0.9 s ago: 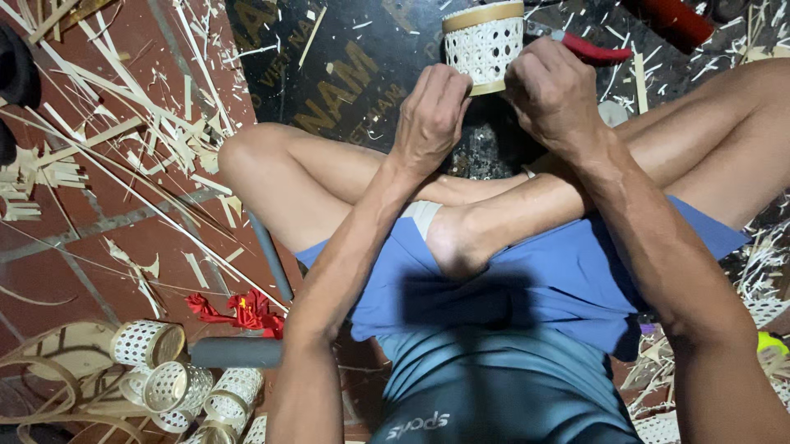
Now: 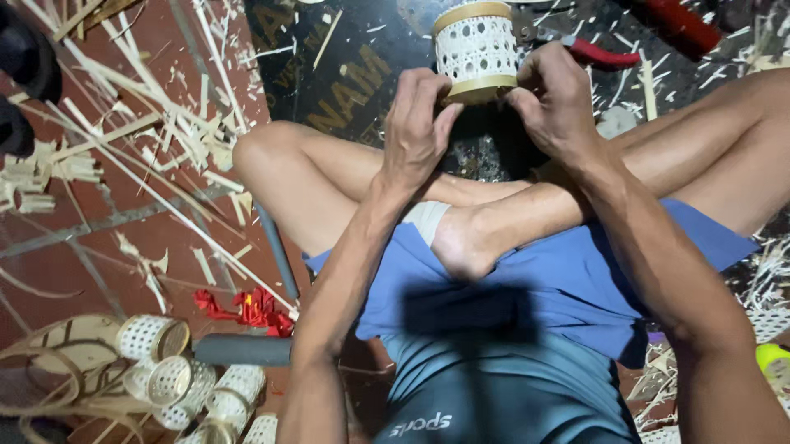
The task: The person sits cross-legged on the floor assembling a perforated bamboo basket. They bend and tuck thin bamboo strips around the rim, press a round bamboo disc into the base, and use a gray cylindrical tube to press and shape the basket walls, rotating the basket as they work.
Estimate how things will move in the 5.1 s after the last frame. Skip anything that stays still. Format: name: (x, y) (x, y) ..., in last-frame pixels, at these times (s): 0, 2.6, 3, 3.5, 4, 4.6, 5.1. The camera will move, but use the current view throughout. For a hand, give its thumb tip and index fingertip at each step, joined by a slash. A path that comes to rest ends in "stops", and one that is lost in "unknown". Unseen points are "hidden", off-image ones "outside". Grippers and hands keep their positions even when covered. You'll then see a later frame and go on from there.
perforated bamboo basket: (475, 52) (463, 91) (463, 91) (463, 91) (463, 91) (469, 85) (469, 87)
thin bamboo strip: hidden (507, 2) (447, 142) (479, 100) (468, 78) (466, 50) (472, 53)
left hand: (457, 104)/(450, 87) (416, 99)/(410, 82) (334, 68)/(357, 46) (350, 95)/(359, 72) (445, 148)/(454, 134) (461, 123)/(459, 117) (459, 128)/(450, 122)
right hand: (507, 88)/(525, 76) (570, 3)/(562, 3) (526, 160)/(513, 143) (611, 56)/(602, 33) (527, 154)/(497, 134) (499, 142)/(485, 128) (474, 124)/(470, 116)

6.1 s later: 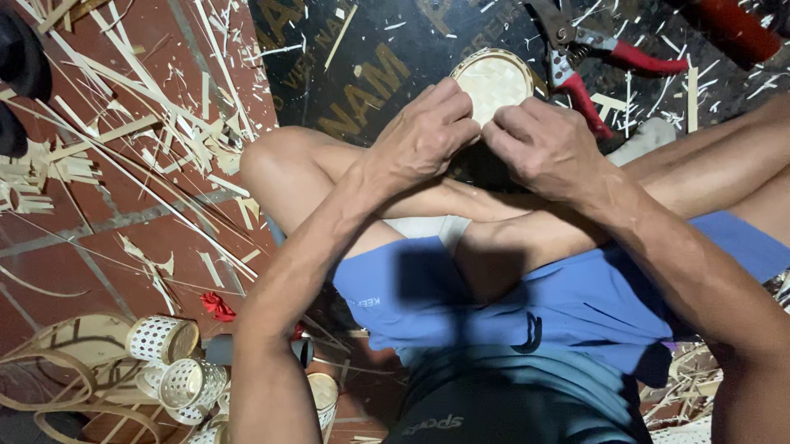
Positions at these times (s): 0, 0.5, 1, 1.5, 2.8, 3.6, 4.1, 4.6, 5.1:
perforated bamboo basket: (491, 86) (493, 88) (490, 88) (489, 91) (487, 91) (486, 90) (485, 89) (487, 88) (469, 91)
thin bamboo strip: (492, 54) (492, 55) (492, 56) (494, 61) (489, 55) (488, 57) (487, 56) (488, 56) (472, 56)
left hand: (466, 140)/(466, 134) (466, 144)/(469, 133) (474, 138)/(470, 132) (476, 133)/(483, 122) (473, 129)/(483, 119) (475, 130)/(482, 122) (471, 129)/(481, 123) (476, 130)/(476, 130) (473, 125)/(475, 103)
right hand: (504, 144)/(490, 126) (515, 147)/(494, 133) (494, 141)/(505, 136) (485, 137)/(497, 125) (511, 120)/(513, 116) (495, 126)/(504, 128) (492, 132)/(499, 127) (493, 133)/(498, 129) (516, 115)/(517, 115)

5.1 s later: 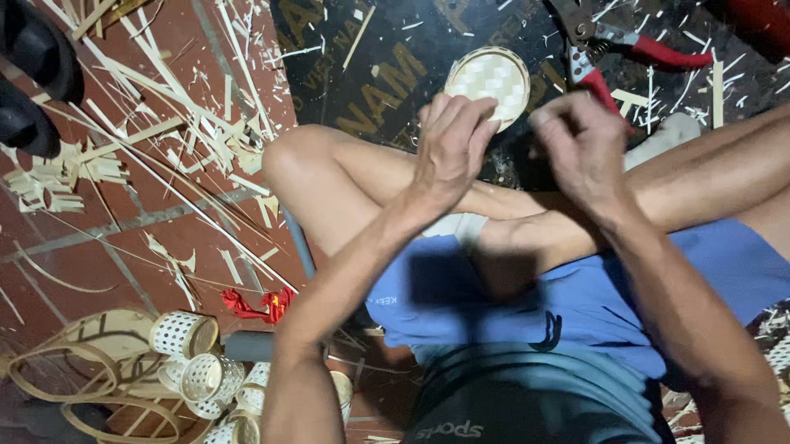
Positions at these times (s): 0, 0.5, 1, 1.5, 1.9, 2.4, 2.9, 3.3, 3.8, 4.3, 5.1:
perforated bamboo basket: (488, 89) (493, 124) (498, 132) (498, 133) (500, 133) (496, 138) (500, 146) (501, 143) (511, 115) (508, 100) (514, 118)
thin bamboo strip: (491, 53) (491, 90) (495, 96) (494, 96) (494, 95) (494, 100) (493, 109) hidden hidden hidden hidden
left hand: (492, 123)/(494, 101) (473, 105)/(472, 83) (489, 102)/(484, 91) (491, 104)/(481, 100) (485, 102)/(478, 103) (484, 104)/(481, 98) (485, 114)/(484, 105) (466, 138)/(459, 104) (482, 141)/(472, 102) (464, 122)/(467, 109) (469, 124)/(470, 110)
right hand: (536, 112)/(537, 113) (522, 87)/(520, 82) (500, 103)/(508, 89) (501, 101)/(505, 87) (507, 102)/(508, 87) (505, 107)/(506, 99) (506, 116)/(504, 105) (545, 88)/(538, 85) (543, 122)/(553, 97) (547, 111)/(551, 84) (557, 99)/(555, 89)

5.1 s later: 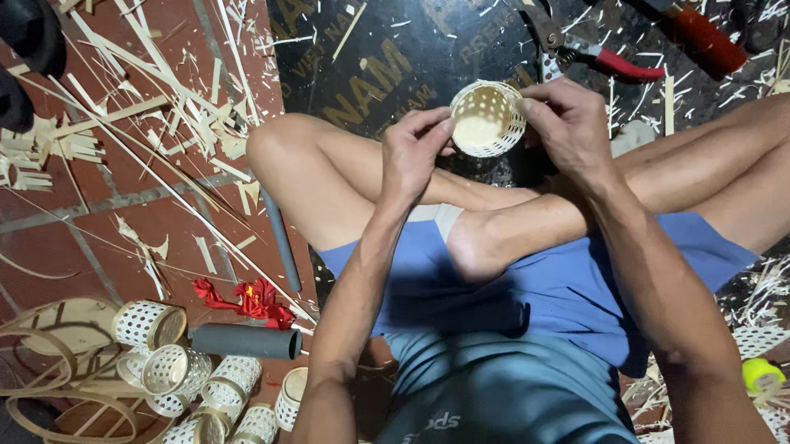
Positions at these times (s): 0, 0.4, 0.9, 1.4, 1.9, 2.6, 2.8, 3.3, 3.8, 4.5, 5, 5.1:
perforated bamboo basket: (486, 118) (487, 122) (489, 118) (492, 118) (489, 121) (490, 131) (491, 132) (494, 121) (493, 118) (489, 106) (492, 101) (495, 105)
left hand: (446, 123)/(447, 110) (454, 130)/(453, 120) (478, 96)/(471, 72) (467, 83)/(482, 65) (477, 90)/(479, 87) (478, 101)/(472, 93) (476, 106)/(470, 97) (467, 99)/(474, 79) (463, 97)/(471, 79) (465, 85)/(465, 65) (468, 85)/(468, 59) (474, 85)/(473, 60)
right hand: (524, 102)/(523, 94) (519, 100)/(519, 102) (498, 103)/(509, 83) (501, 94)/(503, 78) (497, 93)/(502, 88) (502, 105)/(501, 97) (498, 106)/(499, 97) (518, 123)/(521, 104) (512, 126)/(524, 91) unknown

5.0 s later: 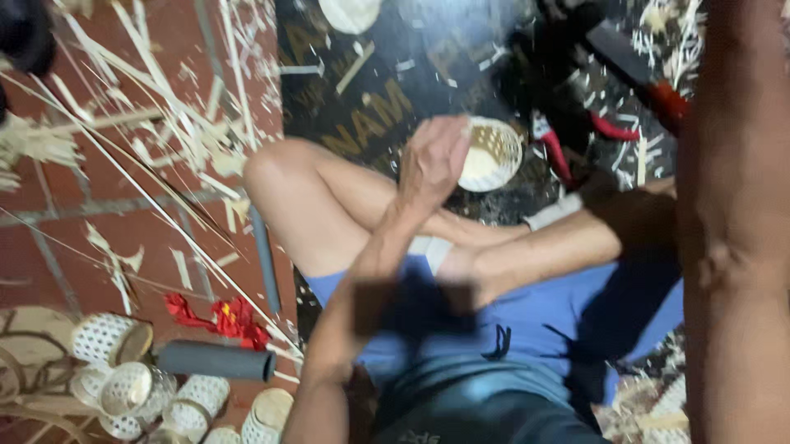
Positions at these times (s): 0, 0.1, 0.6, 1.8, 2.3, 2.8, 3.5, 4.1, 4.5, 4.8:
perforated bamboo basket: (486, 154) (489, 158) (508, 169) (511, 172) (516, 174) (506, 186) (520, 207) (506, 213) (508, 213) (499, 214)
gray cylindrical tube: hidden hidden (597, 219) (592, 229) (559, 227) (635, 250) (581, 269) (558, 277) (573, 289) (587, 287)
left hand: (465, 137)/(467, 115) (471, 137)/(472, 116) (494, 146)/(491, 139) (490, 156)/(491, 148) (498, 160)/(502, 153) (488, 178)/(478, 151) (499, 190)/(501, 180) (483, 199)/(495, 174) (485, 192)/(489, 184) (498, 195)/(502, 176)
right hand: (597, 33)/(599, 24) (639, 94)/(644, 77) (615, 253)/(618, 212) (547, 222)/(564, 220) (537, 227)/(553, 219) (625, 273)/(639, 266) (565, 289)/(570, 274) (564, 323)/(543, 290) (554, 290)/(562, 290) (592, 324)/(581, 292)

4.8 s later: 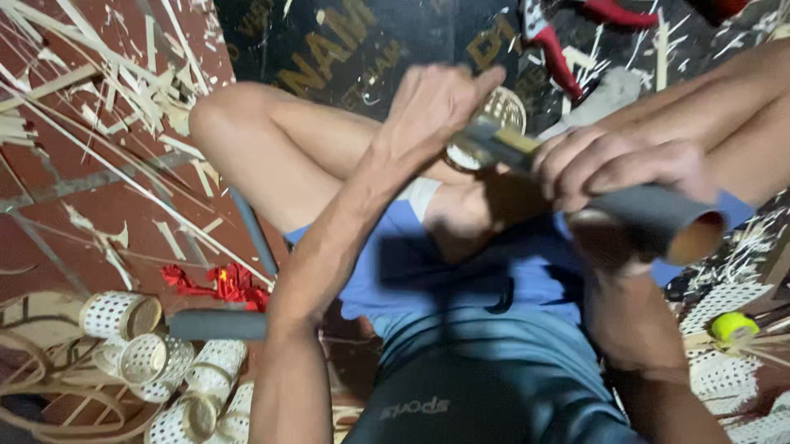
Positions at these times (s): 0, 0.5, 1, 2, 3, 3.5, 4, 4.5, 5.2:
perforated bamboo basket: (489, 126) (490, 128) (493, 130) (506, 130) (502, 132) (504, 130) (499, 131) (501, 129) (512, 131)
gray cylindrical tube: (586, 185) (550, 170) (559, 165) (567, 165) (611, 183) (576, 174) (613, 179) (573, 168) (622, 207)
left hand: (485, 102)/(489, 78) (460, 116)/(468, 78) (474, 107)/(491, 67) (474, 117)/(483, 83) (490, 110)/(499, 76) (480, 130)/(491, 78) (495, 102)/(503, 80) (473, 125)/(487, 88) (488, 125)/(505, 89)
right hand: (593, 230)/(580, 193) (537, 194)/(554, 177) (577, 217)/(557, 171) (557, 214)/(554, 176) (587, 222)/(595, 206) (565, 219)/(570, 194) (632, 256)/(603, 213) (568, 230)/(564, 194) (616, 233)/(604, 212)

